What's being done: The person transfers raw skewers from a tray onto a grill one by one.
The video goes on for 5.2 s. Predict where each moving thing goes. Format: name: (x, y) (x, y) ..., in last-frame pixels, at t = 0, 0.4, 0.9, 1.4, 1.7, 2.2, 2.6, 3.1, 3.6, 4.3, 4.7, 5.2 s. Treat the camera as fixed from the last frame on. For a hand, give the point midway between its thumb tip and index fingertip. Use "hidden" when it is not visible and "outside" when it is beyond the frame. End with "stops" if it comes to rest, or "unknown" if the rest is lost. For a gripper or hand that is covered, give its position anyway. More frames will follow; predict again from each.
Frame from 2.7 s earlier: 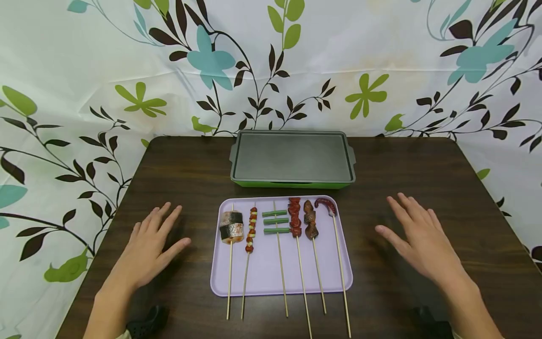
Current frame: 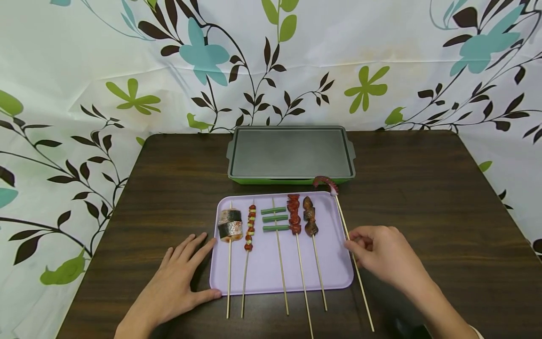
octopus tentacle skewer: (348, 237) (356, 197) (352, 177) (348, 172) stops
right hand: (346, 247) (356, 211) (353, 184) (348, 176) (346, 177) (346, 177) (346, 177) (346, 177) (347, 178) (349, 208) (321, 257) (315, 270)

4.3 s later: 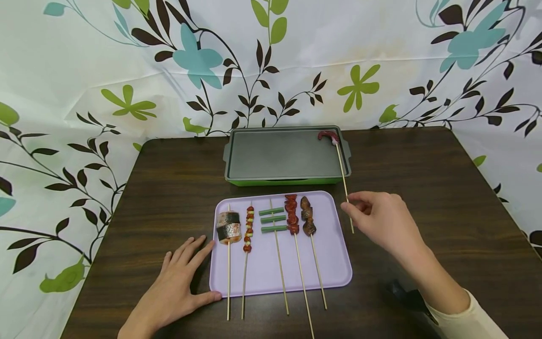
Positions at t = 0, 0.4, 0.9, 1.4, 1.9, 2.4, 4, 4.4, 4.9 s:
brown meat skewer: (312, 240) (312, 240) (312, 240) (314, 240) (317, 241) (318, 240) (326, 170) stops
right hand: (344, 206) (318, 256) (313, 269) (317, 267) (322, 270) (322, 269) (329, 191) stops

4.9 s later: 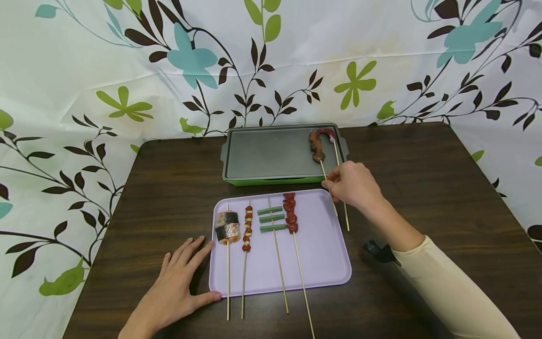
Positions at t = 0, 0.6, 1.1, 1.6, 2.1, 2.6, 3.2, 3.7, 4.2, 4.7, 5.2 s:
red meat skewer: (296, 245) (296, 245) (296, 245) (296, 245) (296, 245) (296, 245) (298, 244) (300, 244) (302, 245) (302, 244) (304, 223)
right hand: (325, 186) (325, 185) (335, 184) (326, 213) (299, 260) (296, 269) (300, 271) (304, 272) (306, 273) (307, 273) (307, 248)

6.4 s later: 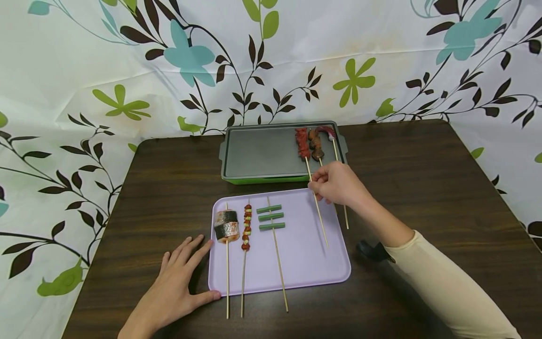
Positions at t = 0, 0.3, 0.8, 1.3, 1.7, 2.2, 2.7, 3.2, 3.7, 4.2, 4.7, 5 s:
right hand: (310, 187) (309, 186) (307, 186) (306, 186) (306, 186) (305, 195) (286, 235) (278, 264) (277, 272) (284, 269) stops

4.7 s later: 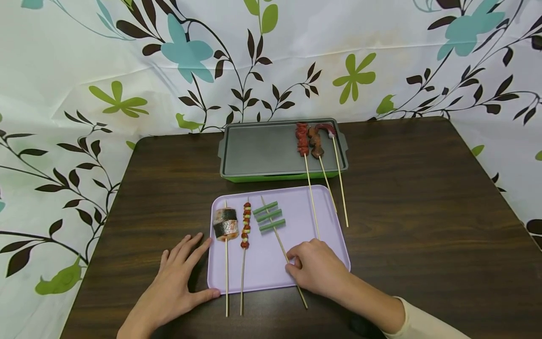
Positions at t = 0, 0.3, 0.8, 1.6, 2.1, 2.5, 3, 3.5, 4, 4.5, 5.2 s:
green bean skewer: (279, 239) (276, 236) (279, 214) (290, 172) (289, 164) stops
right hand: (286, 267) (284, 265) (285, 244) (290, 195) (287, 180) (287, 182) (284, 178) (286, 177) (286, 177) (287, 182) (266, 231)

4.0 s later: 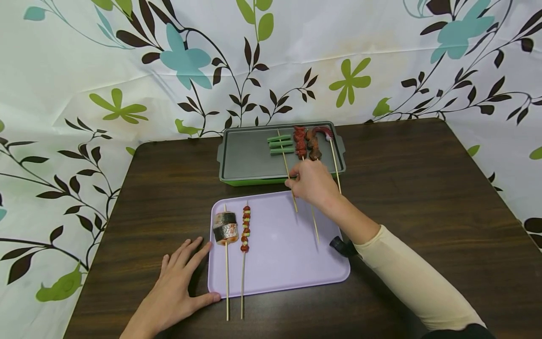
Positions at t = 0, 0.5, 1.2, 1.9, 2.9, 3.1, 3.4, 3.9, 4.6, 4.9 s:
red and yellow chunk skewer: (244, 250) (244, 250) (244, 250) (244, 249) (255, 249) (256, 248) (258, 247) (254, 246) (249, 206) (253, 189)
right hand: (284, 180) (285, 185) (265, 234) (241, 280) (257, 279) (261, 276) (263, 273) (262, 274) (252, 232) (253, 214)

